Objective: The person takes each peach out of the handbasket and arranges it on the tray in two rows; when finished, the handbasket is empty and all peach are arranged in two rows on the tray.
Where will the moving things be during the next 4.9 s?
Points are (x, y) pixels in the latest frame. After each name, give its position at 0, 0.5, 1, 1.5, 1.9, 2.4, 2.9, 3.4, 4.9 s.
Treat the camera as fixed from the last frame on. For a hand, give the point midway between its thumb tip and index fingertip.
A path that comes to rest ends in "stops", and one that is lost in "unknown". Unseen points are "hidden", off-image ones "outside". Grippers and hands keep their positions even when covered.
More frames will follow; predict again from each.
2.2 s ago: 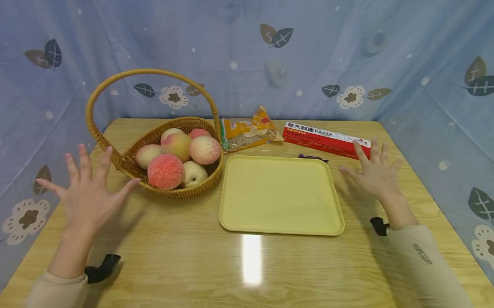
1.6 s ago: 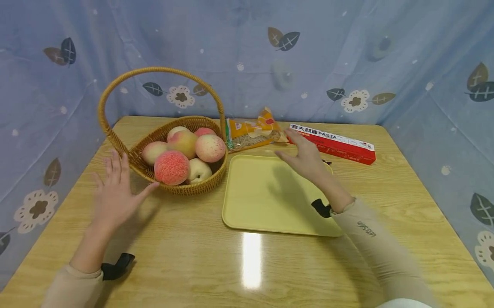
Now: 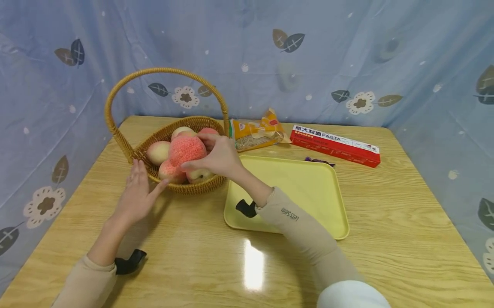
pink peach: (187, 151) (225, 141) (253, 139) (250, 153) (245, 158) (242, 162) stops
right hand: (186, 151) (227, 140) (256, 139) (252, 152) (246, 158) (244, 159) (248, 160) (245, 146) (221, 142)

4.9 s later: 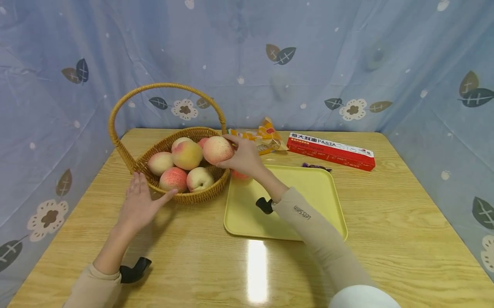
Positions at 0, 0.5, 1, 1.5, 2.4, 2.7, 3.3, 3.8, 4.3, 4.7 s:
pink and cream peach: (218, 151) (252, 149) (272, 161) (267, 166) stops
pink and cream peach: (200, 180) (200, 180) (200, 180) (200, 180) (200, 180) (200, 180) (200, 180) (203, 177) (203, 173) (212, 160)
right hand: (219, 150) (254, 148) (274, 160) (270, 165) (269, 163) (259, 153) (198, 169) (200, 175) (210, 171) (217, 157)

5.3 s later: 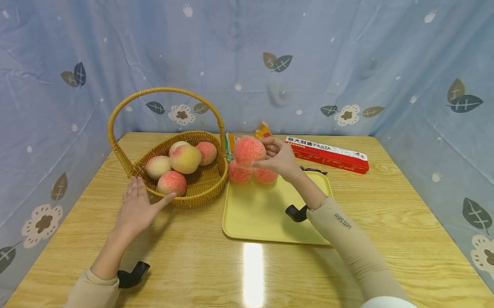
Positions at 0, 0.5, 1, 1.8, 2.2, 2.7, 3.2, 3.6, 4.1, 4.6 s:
pink and cream peach: (249, 153) (286, 161) (293, 168) (291, 173) stops
yellow peach with pink blush: (185, 159) (185, 159) (185, 159) (185, 159) (185, 159) (185, 159) (185, 159) (186, 160) (190, 155) (234, 149)
right hand: (257, 153) (293, 163) (299, 171) (293, 174) (284, 157) (208, 160) (183, 154) (185, 162) (190, 154) (238, 148)

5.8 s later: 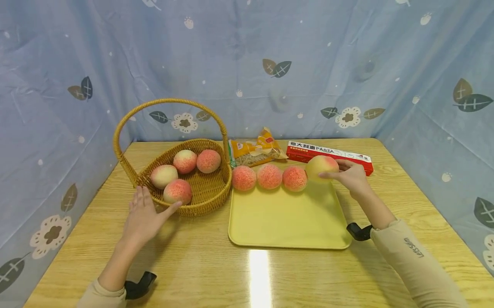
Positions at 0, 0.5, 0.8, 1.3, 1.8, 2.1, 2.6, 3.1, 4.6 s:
yellow peach with pink blush: (322, 169) (321, 180) stops
pink and cream peach: (178, 192) (178, 192) (178, 192) (178, 192) (178, 192) (178, 192) (178, 192) (176, 193) (186, 176)
right hand: (329, 167) (326, 179) (325, 178) (324, 156) (277, 166) (250, 173) (215, 169) (180, 184) (185, 175)

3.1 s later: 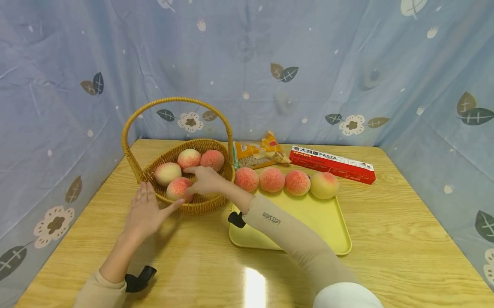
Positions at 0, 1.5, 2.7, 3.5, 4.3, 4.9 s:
pink and cream peach: (179, 191) (191, 174) (238, 180) (250, 191) (252, 204) (253, 207)
right hand: (184, 181) (190, 173) (241, 177) (252, 187) (253, 202) (255, 206)

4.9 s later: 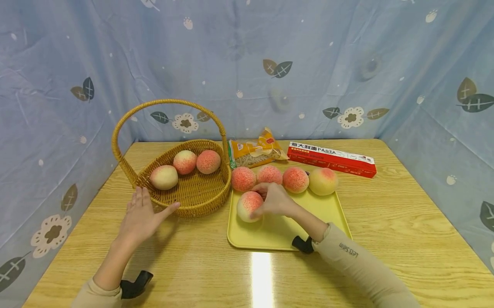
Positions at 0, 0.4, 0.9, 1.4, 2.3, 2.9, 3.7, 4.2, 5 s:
pink peach: (208, 162) (208, 162) (208, 162) (208, 162) (208, 162) (203, 162) (196, 166) (244, 168) (275, 197)
right hand: (252, 206) (246, 208) (246, 207) (227, 182) (192, 149) (207, 164) (203, 163) (249, 167) (279, 196)

